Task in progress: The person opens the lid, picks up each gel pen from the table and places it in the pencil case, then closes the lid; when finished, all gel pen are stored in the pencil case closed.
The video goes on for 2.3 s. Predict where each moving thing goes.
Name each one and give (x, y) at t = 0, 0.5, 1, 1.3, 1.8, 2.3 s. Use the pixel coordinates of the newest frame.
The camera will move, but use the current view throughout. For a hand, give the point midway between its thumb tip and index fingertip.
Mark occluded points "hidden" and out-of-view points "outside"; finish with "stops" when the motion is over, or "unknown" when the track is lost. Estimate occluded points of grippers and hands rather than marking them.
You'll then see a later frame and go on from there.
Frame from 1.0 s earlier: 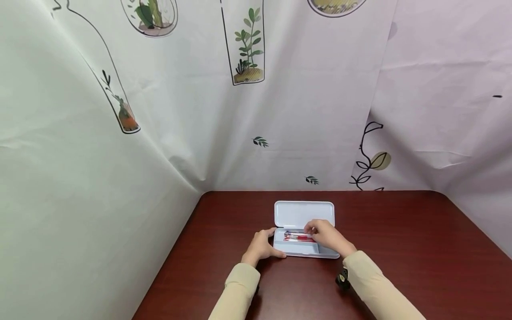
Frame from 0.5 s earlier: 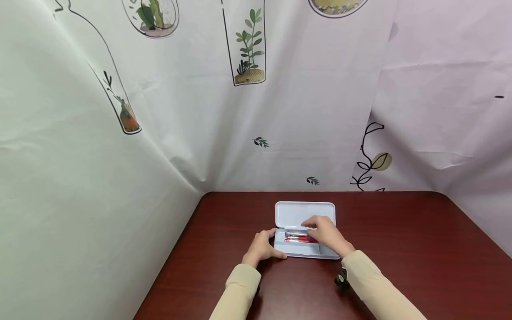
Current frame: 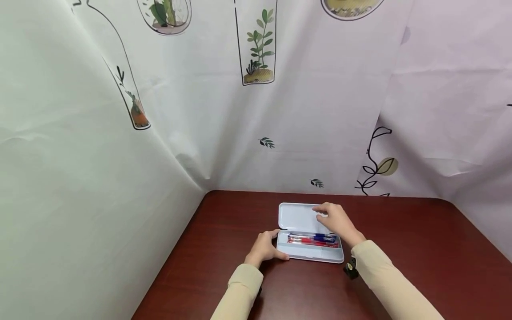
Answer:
pale blue pencil case lid: (309, 217) (308, 218) (308, 220) (309, 223) (309, 230) (310, 239)
right hand: (313, 214) (308, 208) (304, 212) (304, 219) (305, 236) (307, 251)

